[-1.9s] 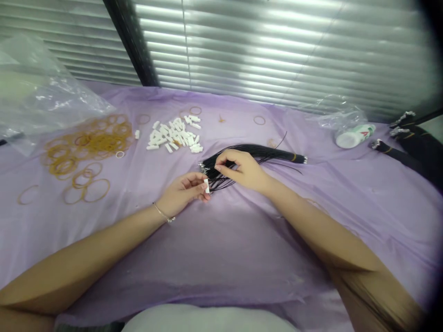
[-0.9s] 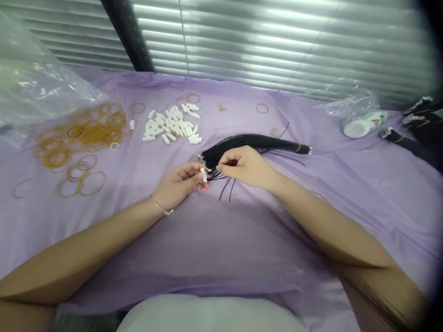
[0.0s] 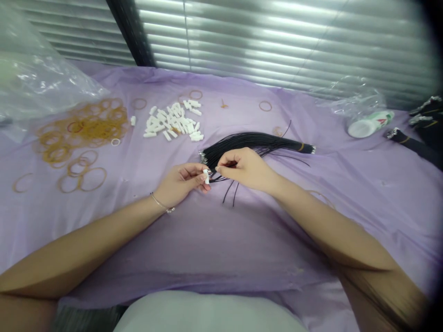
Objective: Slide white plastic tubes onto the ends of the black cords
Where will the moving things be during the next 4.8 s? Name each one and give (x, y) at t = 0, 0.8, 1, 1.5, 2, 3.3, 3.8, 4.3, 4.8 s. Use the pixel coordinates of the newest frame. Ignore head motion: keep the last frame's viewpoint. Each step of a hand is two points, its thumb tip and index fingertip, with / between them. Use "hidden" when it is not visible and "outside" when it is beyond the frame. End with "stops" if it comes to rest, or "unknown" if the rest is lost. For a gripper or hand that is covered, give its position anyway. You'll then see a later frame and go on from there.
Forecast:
right hand: (221, 170)/(221, 174) (224, 168)/(226, 171) (231, 164)/(236, 166) (222, 155)/(221, 156) (221, 166)/(219, 169) (217, 165)/(216, 166) (217, 169)/(220, 173) (216, 167)/(219, 171) (214, 170)/(217, 174)

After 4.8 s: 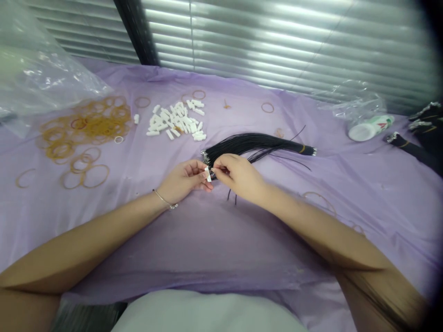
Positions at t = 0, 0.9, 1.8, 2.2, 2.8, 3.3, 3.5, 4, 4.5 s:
bundle of black cords with rubber band: (258, 140) (260, 138) (255, 138) (258, 138) (261, 156) (231, 181) (233, 183) (218, 183) (217, 182)
white plastic connector piece: (208, 174) (363, 94) (350, 132) (408, 121) hidden outside (432, 231) (414, 223) (417, 238)
small bunch of black cords: (215, 176) (301, 121) (296, 153) (302, 159) (363, 266) (330, 205) (323, 201) (319, 198) (340, 192)
left hand: (214, 174)/(209, 171) (269, 148)/(271, 131) (256, 144)/(255, 133) (260, 144)/(260, 132) (280, 170)/(280, 156) (241, 197)/(239, 185) (245, 191)/(246, 183) (216, 187)/(211, 193) (205, 170)/(197, 182)
right hand: (217, 169)/(220, 173) (295, 130)/(292, 131) (314, 138)/(306, 141) (324, 148)/(346, 146) outside (387, 206)/(394, 218) (380, 206)/(382, 214) (377, 206)/(388, 207) (282, 213)/(275, 210)

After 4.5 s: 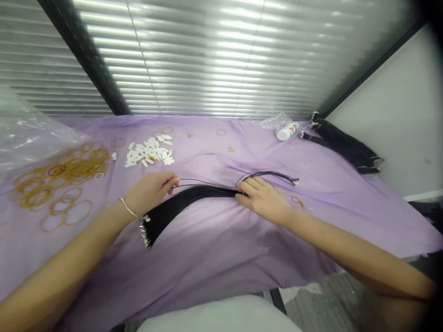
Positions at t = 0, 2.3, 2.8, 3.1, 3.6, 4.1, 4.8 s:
single black cord: hidden hidden (316, 172) (298, 185) (274, 202) stops
left hand: (177, 181)/(173, 192) (182, 190)/(176, 196) (187, 192)/(190, 192) (186, 197)/(184, 203) (161, 183)/(157, 189) (170, 163)/(168, 164) (192, 205)/(192, 205)

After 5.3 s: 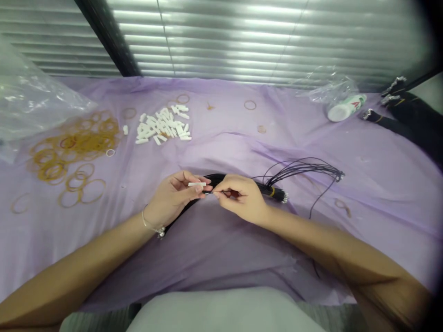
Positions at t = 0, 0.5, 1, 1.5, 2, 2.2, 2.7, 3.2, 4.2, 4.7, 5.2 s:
white plastic connector piece: (197, 184) (202, 185) (203, 187) (204, 189) (203, 188) (203, 188) (173, 162) (177, 166) (169, 182) (170, 185) (174, 190)
left hand: (204, 187)/(199, 185) (206, 187)/(208, 182) (208, 190)/(212, 183) (210, 191)/(210, 188) (210, 191)/(210, 189) (212, 193)/(211, 189) (179, 160)/(182, 157) (182, 166)/(185, 162) (174, 183)/(178, 179) (174, 188)/(178, 183) (178, 193)/(183, 188)
right hand: (218, 195)/(214, 197) (219, 191)/(219, 198) (219, 194)/(216, 199) (218, 194)/(217, 199) (218, 195)/(217, 200) (215, 195)/(214, 200) (171, 220)/(175, 216) (173, 213)/(169, 211) (188, 195)/(189, 200) (196, 190)/(199, 196) (198, 196)/(200, 199)

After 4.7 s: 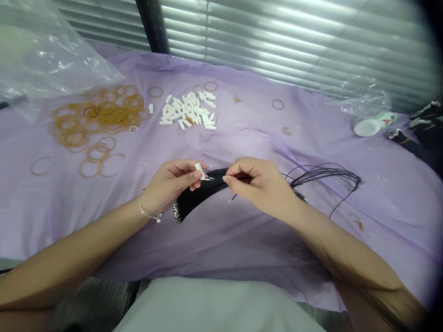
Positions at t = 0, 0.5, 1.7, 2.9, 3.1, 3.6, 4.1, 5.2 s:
white plastic connector piece: (200, 171) (203, 176) (203, 178) (204, 179) (204, 179) (205, 180) stops
left hand: (204, 174)/(208, 170) (208, 180)/(211, 176) (207, 181)/(211, 177) (210, 182)/(211, 179) (211, 182)/(211, 179) (210, 183)/(213, 180) (210, 184)/(213, 182) (212, 185)/(211, 184)
right hand: (227, 179)/(230, 185) (227, 185)/(229, 189) (225, 186)/(228, 191) (226, 187)/(229, 193) (225, 189)/(228, 193) (224, 188)/(226, 193) (226, 190)/(225, 195) (212, 189)/(219, 196)

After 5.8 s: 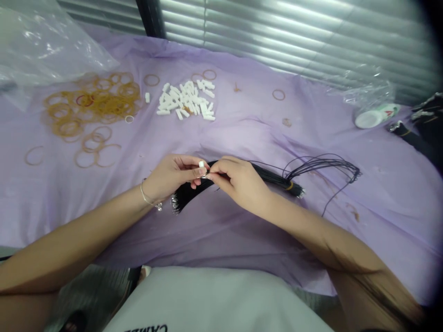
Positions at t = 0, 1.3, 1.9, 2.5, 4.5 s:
white plastic connector piece: (202, 169) (202, 167) (203, 168) (203, 167) (185, 147)
single black cord: hidden hidden hidden (214, 165) outside
left hand: (209, 172)/(209, 169) (208, 169)/(208, 166) (209, 171)/(210, 169) (208, 170)/(209, 167) (187, 147)/(189, 146)
right hand: (209, 177)/(212, 182) (210, 174)/(211, 176) (214, 171)/(217, 177) (221, 163)/(224, 169) unknown

